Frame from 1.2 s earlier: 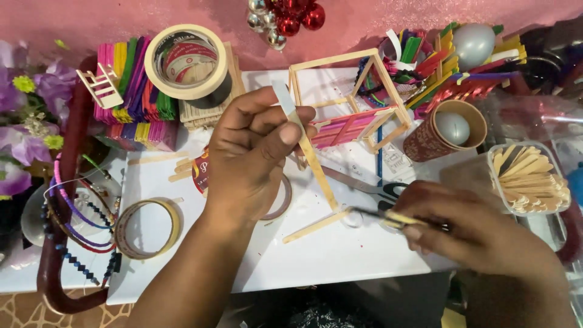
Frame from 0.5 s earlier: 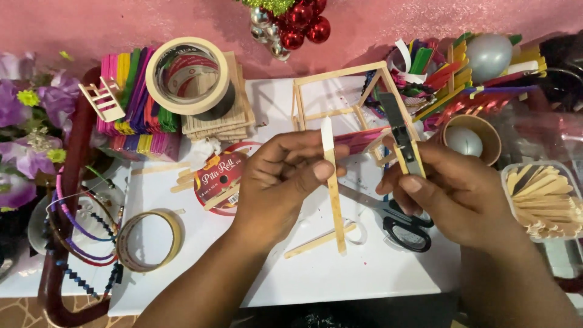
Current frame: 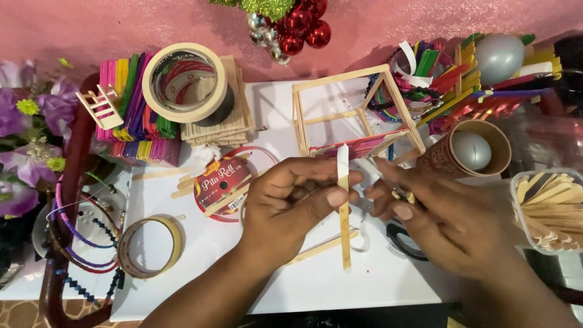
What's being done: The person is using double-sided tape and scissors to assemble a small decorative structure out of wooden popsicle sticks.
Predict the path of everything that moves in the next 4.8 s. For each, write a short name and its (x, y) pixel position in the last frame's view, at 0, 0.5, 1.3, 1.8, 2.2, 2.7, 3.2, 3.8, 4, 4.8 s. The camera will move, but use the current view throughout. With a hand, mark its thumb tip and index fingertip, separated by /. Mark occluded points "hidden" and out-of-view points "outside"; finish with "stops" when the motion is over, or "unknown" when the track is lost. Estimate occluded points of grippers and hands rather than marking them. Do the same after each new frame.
wooden popsicle stick with taped end: (344, 210) (346, 209) (348, 210) (350, 214) (350, 214) (350, 214) (351, 216) (354, 214) (354, 214) (336, 225)
yellow utility knife: (394, 187) (372, 194) (386, 190) (370, 196) (369, 195) (368, 193) (367, 195) (371, 193) (371, 193) (418, 212)
white tape backing strip: (343, 160) (347, 162) (354, 161) (360, 167) (360, 165) (360, 164) (359, 166) (358, 167) (357, 167) (373, 162)
left hand: (341, 198)/(337, 175) (346, 202)/(339, 178) (348, 197)/(349, 172) (351, 203)/(349, 180) (352, 201)/(352, 177) (352, 202)/(350, 178) (354, 205)/(351, 181) (353, 204)/(348, 182) (353, 207)/(346, 183) (345, 211)/(343, 172)
right hand: (400, 208)/(386, 163) (387, 218)/(388, 173) (403, 211)/(390, 178) (385, 211)/(370, 180) (385, 207)/(367, 178) (385, 204)/(367, 177) (385, 208)/(367, 180) (394, 206)/(369, 179) (390, 209)/(368, 179) (428, 219)/(396, 150)

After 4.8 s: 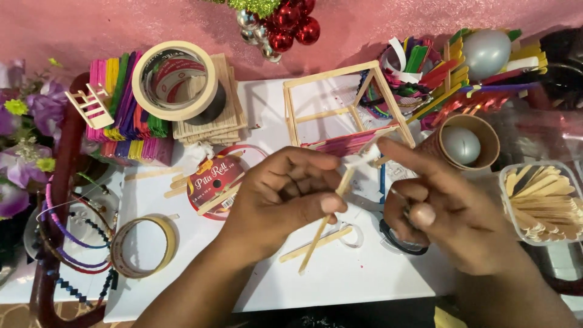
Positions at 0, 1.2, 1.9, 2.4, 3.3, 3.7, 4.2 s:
wooden popsicle stick with taped end: (326, 220) (313, 189) (373, 155) (408, 147) (387, 132) stops
yellow utility knife: (407, 206) (369, 207) stops
left hand: (335, 205)/(333, 167) (293, 189)/(273, 142) (270, 209)/(191, 130) (372, 158)/(374, 159) (340, 156)/(347, 152) (337, 158)/(345, 155) (336, 159)/(346, 158)
right hand: (416, 211)/(386, 145) (366, 214)/(341, 212) (414, 171)/(414, 151) (410, 151)/(411, 135) (412, 148)/(415, 118) (411, 149)/(413, 123) (411, 149)/(409, 125)

